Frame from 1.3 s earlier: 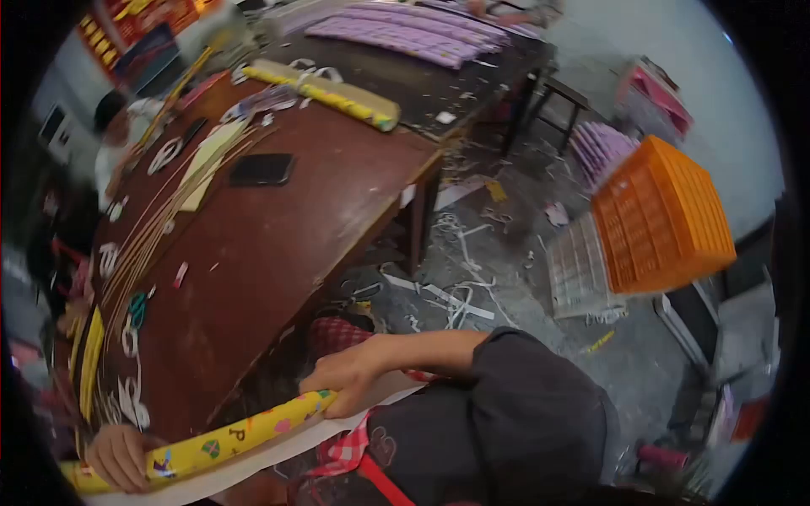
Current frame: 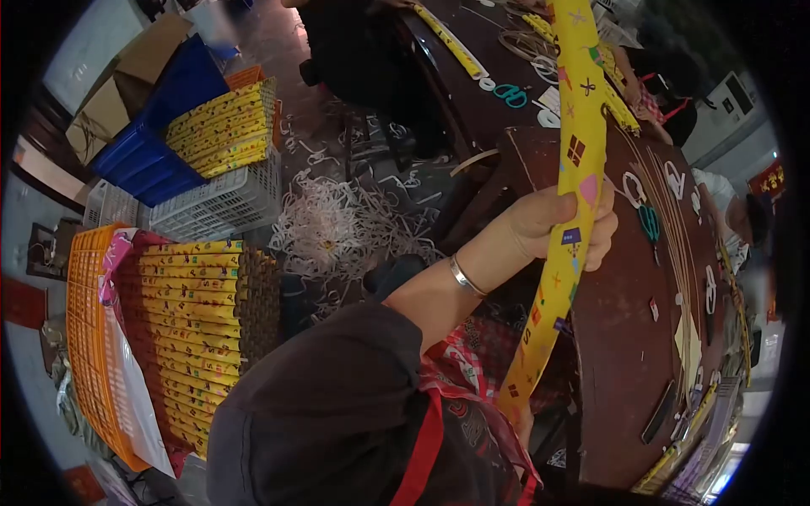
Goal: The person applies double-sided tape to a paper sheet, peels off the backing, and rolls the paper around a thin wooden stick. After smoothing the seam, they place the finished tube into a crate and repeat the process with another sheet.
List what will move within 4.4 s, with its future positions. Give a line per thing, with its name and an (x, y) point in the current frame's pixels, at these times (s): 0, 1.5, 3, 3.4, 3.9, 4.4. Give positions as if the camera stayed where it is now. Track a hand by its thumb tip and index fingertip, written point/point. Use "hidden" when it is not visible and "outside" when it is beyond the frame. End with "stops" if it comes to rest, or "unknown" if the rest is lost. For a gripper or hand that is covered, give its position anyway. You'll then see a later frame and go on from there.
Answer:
yellow patterned paper sheet, partly rolled into a tube: (576, 190) (590, 335) (587, 306) (591, 334) (598, 348) (593, 371)
left hand: (556, 198)/(584, 216) (555, 287)/(574, 273) (553, 285)/(572, 260) (553, 283)/(570, 259) (556, 273)/(575, 257) (518, 296)/(538, 275)
right hand: (501, 406)/(511, 390) (606, 445)/(630, 437) (602, 423)/(622, 424) (604, 425)/(622, 428) (599, 426)/(615, 428) (596, 423)/(613, 420)

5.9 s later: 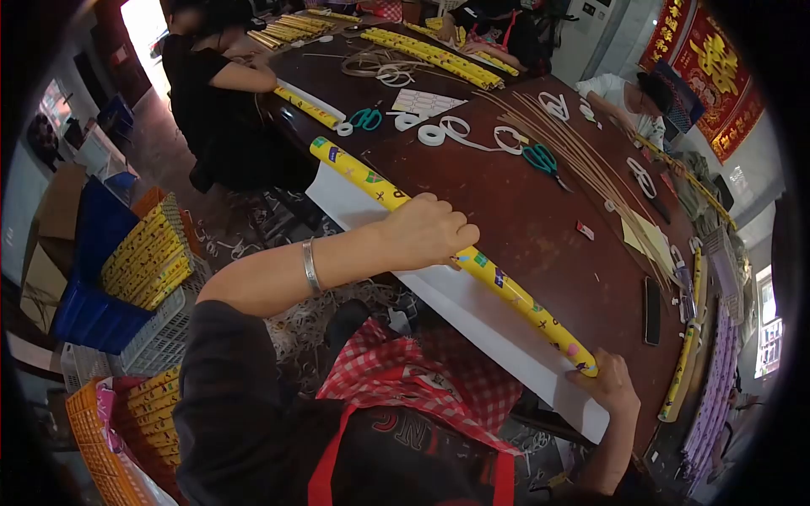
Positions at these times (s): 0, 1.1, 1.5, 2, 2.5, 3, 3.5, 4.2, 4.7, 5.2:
yellow patterned paper sheet, partly rolled into a tube: (466, 256) (511, 303) (504, 316) (519, 308) (536, 318) (537, 326) (519, 318) (529, 321) (525, 352) (483, 386)
left hand: (446, 268)/(450, 240) (442, 292)/(443, 251) (429, 310)/(422, 273) (457, 283)/(461, 259) (458, 283)/(463, 255) (452, 296)/(454, 261) (407, 274)/(410, 244) (418, 266)/(435, 238) (412, 282)/(425, 265) (400, 351)/(399, 327)
right hand: (573, 377)/(593, 366) (588, 363)/(609, 354) (574, 386)/(595, 372) (565, 374)/(586, 366) (565, 370)/(584, 363) (564, 366)/(580, 357) (573, 388)/(594, 376) (580, 386)/(604, 377) (580, 417)/(600, 408) (564, 448)/(583, 438)

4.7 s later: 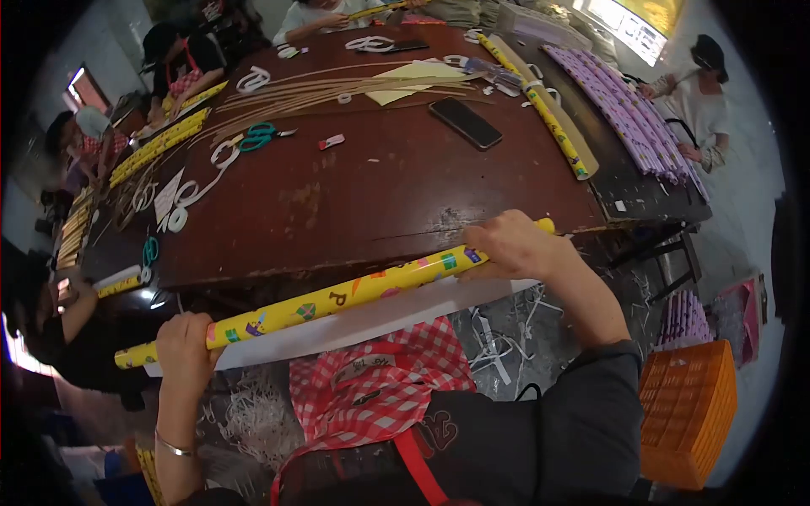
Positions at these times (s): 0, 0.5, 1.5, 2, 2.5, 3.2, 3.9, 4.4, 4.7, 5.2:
yellow patterned paper sheet, partly rolled into a tube: (332, 300) (336, 355) (239, 174) (281, 203) (325, 230) (390, 216) (357, 215) (318, 219) (314, 220) (324, 217)
left hand: (223, 341)/(208, 328) (262, 392)/(238, 380) (284, 191)/(294, 179) (363, 252)/(355, 228) (302, 252)/(296, 228) (276, 248)/(278, 226) (282, 242)/(272, 229) (284, 237)/(272, 225) stops
right hand: (468, 280)/(481, 251) (497, 311)/(502, 287) (191, 212)/(169, 176) (293, 211)/(278, 198) (372, 238)/(347, 221) (449, 215)/(456, 195) (448, 214)/(451, 194) (402, 219)/(403, 199) (403, 214)/(407, 198) (398, 212)/(408, 200)

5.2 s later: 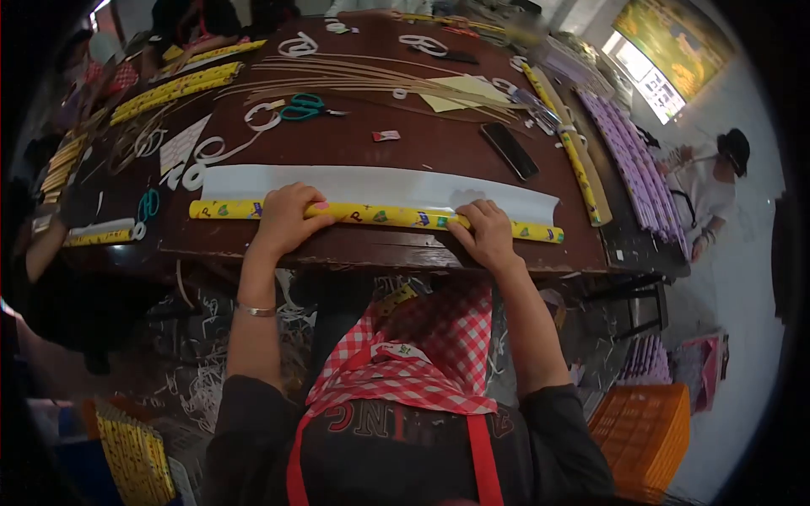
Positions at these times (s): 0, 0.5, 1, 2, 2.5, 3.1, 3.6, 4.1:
yellow patterned paper sheet, partly rolled into a tube: (380, 213) (378, 226) (362, 233) (408, 236) (421, 240) stops
white double-sided tape roll: (195, 177) (195, 177) (194, 177) (477, 190) (469, 214) (469, 221) (456, 200) (445, 191)
left hand: (333, 221)/(321, 207) (322, 231)/(311, 212) (184, 184)/(181, 177) (473, 188)/(481, 188) (455, 219)/(464, 212) (451, 225)/(463, 219) (465, 216)/(457, 203) (461, 207)/(442, 190)
right hand: (451, 224)/(461, 215) (446, 234)/(456, 221) (445, 238)/(454, 220) (446, 239)/(459, 225) (492, 223)/(497, 209) (498, 221)/(500, 214) (519, 206)/(522, 207) (542, 209)/(542, 211)

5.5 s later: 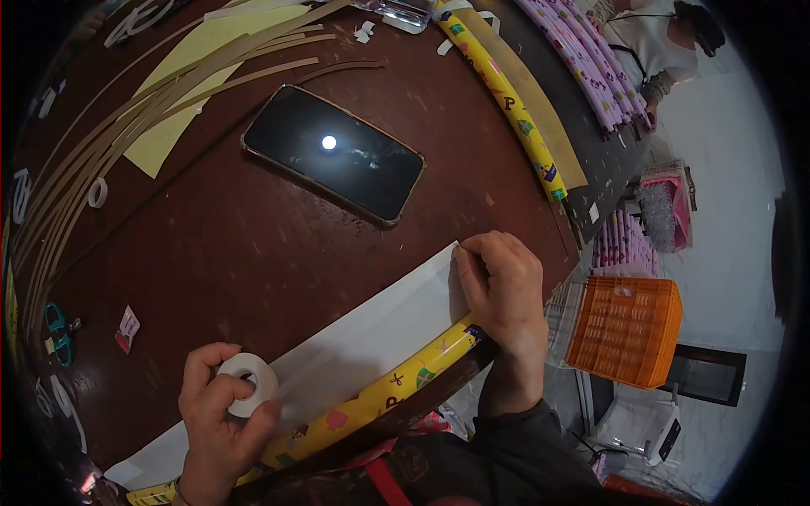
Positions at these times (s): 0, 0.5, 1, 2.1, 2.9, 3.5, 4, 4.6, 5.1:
white double-sided tape roll: (247, 385) (246, 384) (247, 384) (264, 399) (329, 358) (323, 366) (230, 389) (155, 429) (153, 436)
left hand: (273, 404)/(246, 399) (272, 402)/(245, 398) (274, 405)/(245, 398) (281, 426)/(267, 412) (246, 353)/(329, 355) (274, 367)/(328, 339) (255, 401)/(235, 402) (163, 440)/(154, 439) (161, 440)/(152, 445)
right hand: (462, 256)/(466, 254) (460, 255)/(467, 253) (462, 259)/(464, 252) (437, 300)/(438, 279) (436, 313)/(437, 286) (440, 318)/(437, 286) unknown

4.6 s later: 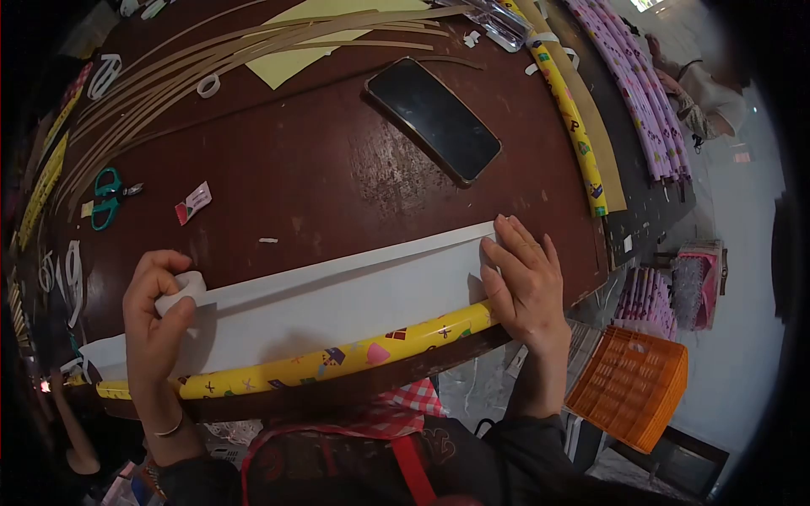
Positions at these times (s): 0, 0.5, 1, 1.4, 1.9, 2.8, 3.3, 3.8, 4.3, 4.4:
white double-sided tape roll: (181, 293) (170, 307) (175, 314) (181, 310) (186, 312) (197, 314) stops
left hand: (186, 304)/(173, 306) (177, 313)/(163, 316) (193, 321)/(170, 323) (197, 314)/(175, 316) (201, 316)/(180, 318) (207, 318)/(187, 318) (208, 318)/(191, 309) (207, 309)/(193, 312) (209, 313)/(190, 311) (213, 316)/(190, 313)

